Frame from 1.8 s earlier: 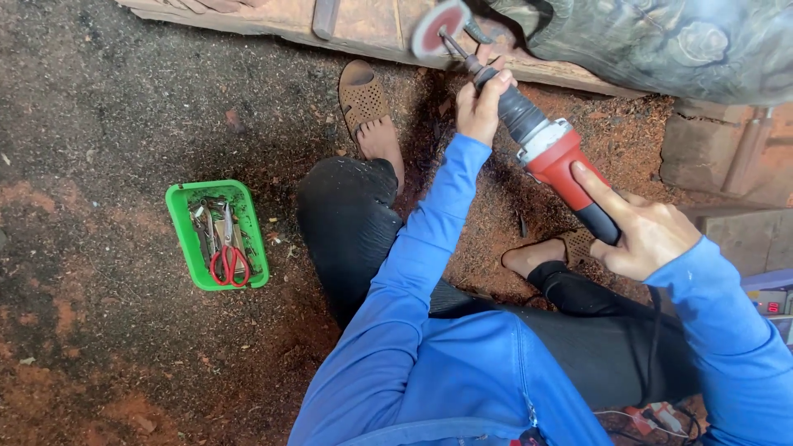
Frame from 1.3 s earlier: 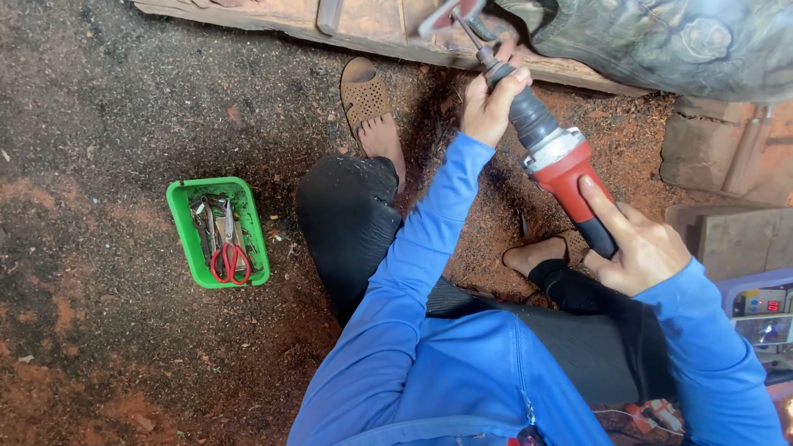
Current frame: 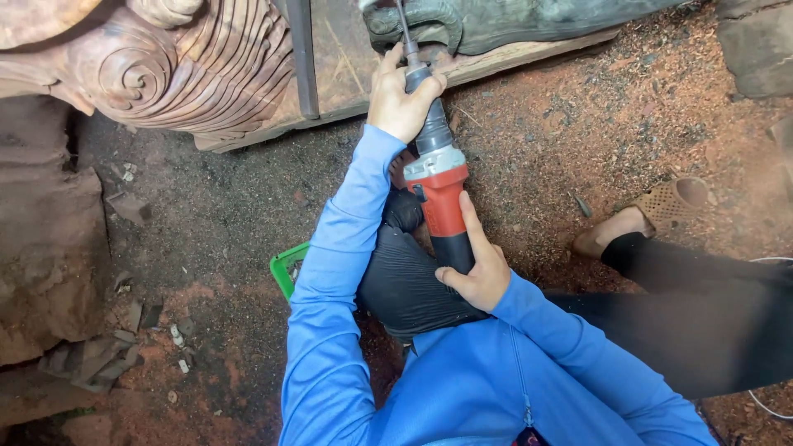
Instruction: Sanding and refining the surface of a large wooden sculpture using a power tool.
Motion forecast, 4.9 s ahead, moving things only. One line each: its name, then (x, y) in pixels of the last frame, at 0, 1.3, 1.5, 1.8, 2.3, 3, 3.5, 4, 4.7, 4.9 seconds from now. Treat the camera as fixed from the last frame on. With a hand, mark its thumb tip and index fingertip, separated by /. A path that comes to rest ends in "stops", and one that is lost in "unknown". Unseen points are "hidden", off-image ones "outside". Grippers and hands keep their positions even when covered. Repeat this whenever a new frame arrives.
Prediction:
red and black die grinder with sanding disc: (437, 177) (478, 186) (478, 186) (479, 189) (479, 178) (470, 166) (447, 158) (447, 156) (445, 140) (445, 139)
left hand: (440, 83)/(430, 77) (503, 100)/(481, 106) (503, 104)/(483, 107) (506, 103)/(482, 103) (507, 89)/(486, 87) (489, 67)/(471, 63) (445, 57)/(431, 63) (443, 55)/(431, 61) (440, 40)/(430, 34) (439, 37)/(429, 32)
right hand: (447, 275)/(466, 194) (468, 282)/(505, 202) (470, 283)/(505, 202) (467, 286)/(505, 205) (464, 275)/(503, 197) (466, 263)/(496, 183) (463, 255)/(476, 172) (464, 253)/(477, 170) (464, 242)/(477, 155) (464, 242)/(478, 154)

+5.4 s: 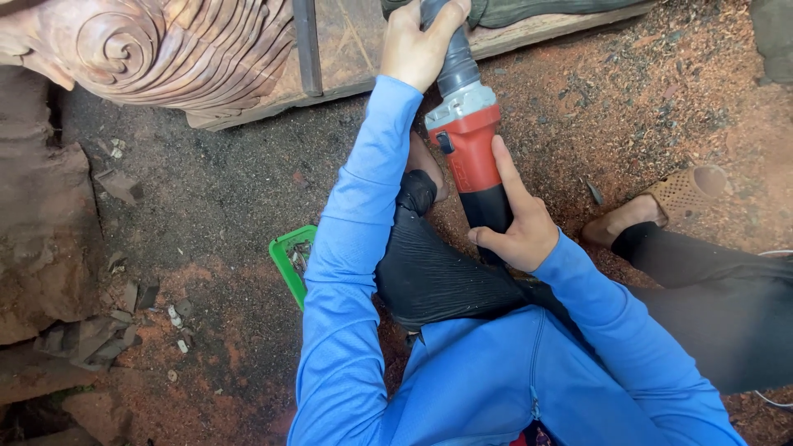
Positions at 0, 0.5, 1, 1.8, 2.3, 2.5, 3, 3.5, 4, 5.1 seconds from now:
red and black die grinder with sanding disc: (465, 125) (463, 118) (439, 105) (443, 104) (447, 115) (446, 106) (475, 71) (491, 73) (508, 35) (515, 21)
left hand: (460, 8)/(452, 15) (475, 10)/(463, 6) outside/(452, 0) outside/(452, 5) (468, 12)/(457, 28) (469, 7)/(457, 30) outside outside outside outside
right hand: (480, 239)/(500, 142) (474, 248)/(500, 139) (442, 250)/(478, 128) (455, 242)/(481, 124) (447, 246)/(486, 131) (448, 240)/(483, 126) (490, 217)/(521, 86) (508, 227)/(534, 90) (523, 203)/(556, 51) (583, 183)/(570, 21)

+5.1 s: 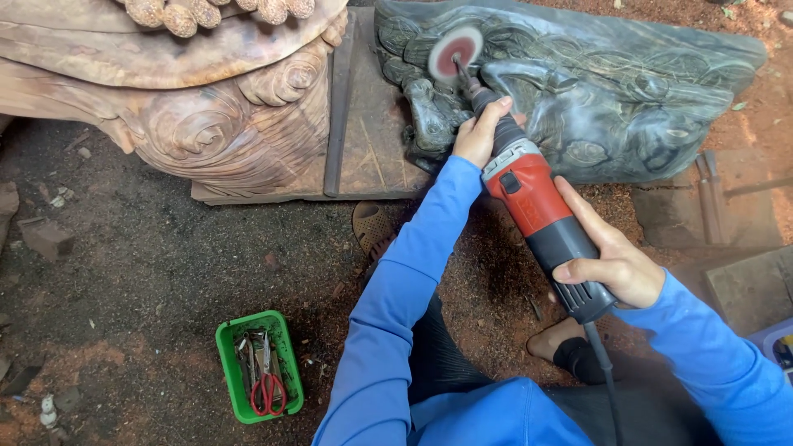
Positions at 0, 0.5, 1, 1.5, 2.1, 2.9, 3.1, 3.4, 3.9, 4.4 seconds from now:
red and black die grinder with sanding disc: (517, 171) (520, 168) (522, 171) (519, 172) (470, 160) (519, 185) (536, 199) (538, 209) (532, 227) (533, 237)
left hand: (502, 103)/(512, 112) (495, 103)/(506, 109) (520, 94)/(506, 105) (532, 94)/(527, 102) (480, 80)/(480, 98) (556, 106)/(543, 124) (568, 123)/(555, 141) (567, 136)/(549, 149) (558, 156)/(546, 159) (550, 168)/(541, 165)
right hand: (568, 278)/(556, 180) (579, 269)/(560, 177) (545, 281)/(557, 184) (524, 273)/(555, 181) (479, 261)/(503, 169) (503, 285)/(552, 205) (524, 297)/(570, 217) (531, 307)/(574, 227) (530, 321)/(568, 245) (526, 329)/(563, 255)

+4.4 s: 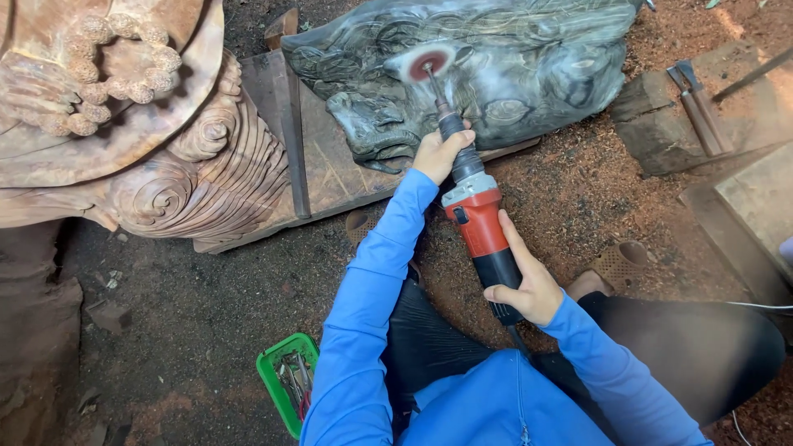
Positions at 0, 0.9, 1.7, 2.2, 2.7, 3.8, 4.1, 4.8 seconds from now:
red and black die grinder with sanding disc: (473, 203) (577, 204) (651, 166) (522, 203) (494, 194) (509, 224) (519, 238) (607, 196)
dark green-grey carved buffalo sculpture: (468, 68) (468, 68) (468, 68) (468, 68) (468, 68) (468, 68) (468, 68) (456, 107)
left hand: (476, 130)/(472, 128) (575, 130)/(572, 131) (600, 102)/(604, 96) (542, 133)/(536, 137) (507, 124)/(506, 130) (504, 156)/(492, 151) (506, 173)/(492, 159) (402, 152)/(386, 144)
right hand: (479, 295)/(499, 213) (592, 305)/(610, 213) (726, 277)/(701, 165) (503, 284)/(550, 213) (493, 285)/(520, 206) (527, 306)/(532, 230) (545, 315)/(541, 242) (579, 275)/(566, 239)

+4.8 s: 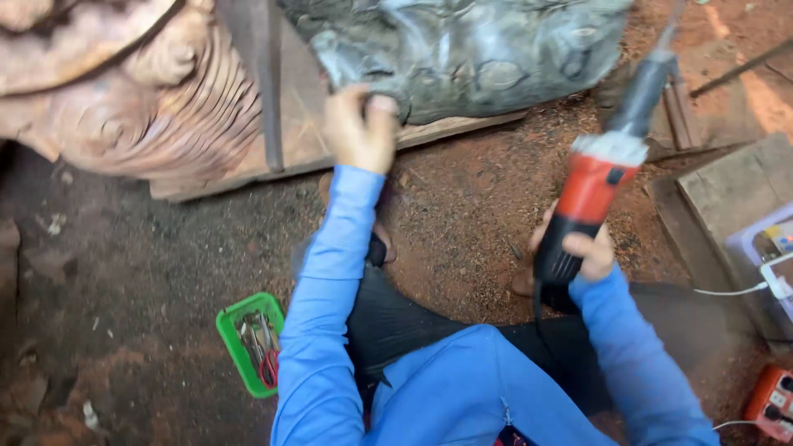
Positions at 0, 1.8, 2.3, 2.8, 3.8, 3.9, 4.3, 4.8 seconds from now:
red and black die grinder with sanding disc: (605, 167) hidden hidden (695, 174) (410, 238) (410, 240) (448, 224) (431, 229)
dark green-grey carved buffalo sculpture: (458, 52) outside (482, 10) (455, 65) (322, 151) stops
left hand: (394, 100)/(377, 89) outside (331, 10)/(352, 31) (352, 71)/(372, 71) (378, 177)/(393, 161) (378, 178)/(388, 148) (394, 160)/(421, 133) (391, 167)/(408, 141)

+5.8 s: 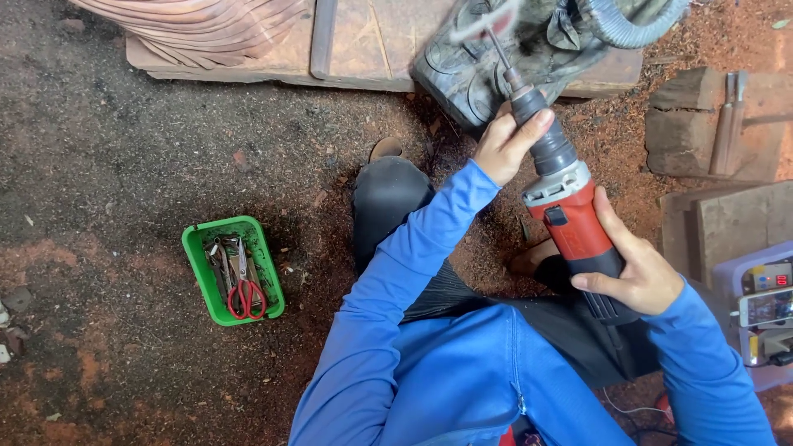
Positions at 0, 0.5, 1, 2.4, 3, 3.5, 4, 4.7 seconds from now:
red and black die grinder with sanding disc: (561, 201) (571, 207) (575, 206) (568, 197) (563, 198) (550, 201) (558, 216) (547, 215)
left hand: (543, 119)/(550, 110) (557, 131)/(560, 131) (561, 129)/(566, 124) (549, 123)/(547, 98) (548, 123)/(545, 96) (534, 120)/(548, 127) (555, 135)/(562, 144) (540, 135)/(554, 151)
right hand: (583, 288)/(600, 193) (586, 293)/(606, 202) (590, 291)/(611, 203) (585, 279)/(599, 192) (582, 281)/(596, 193) (566, 290)/(584, 199) (560, 306)/(589, 217) (546, 305)/(572, 218)

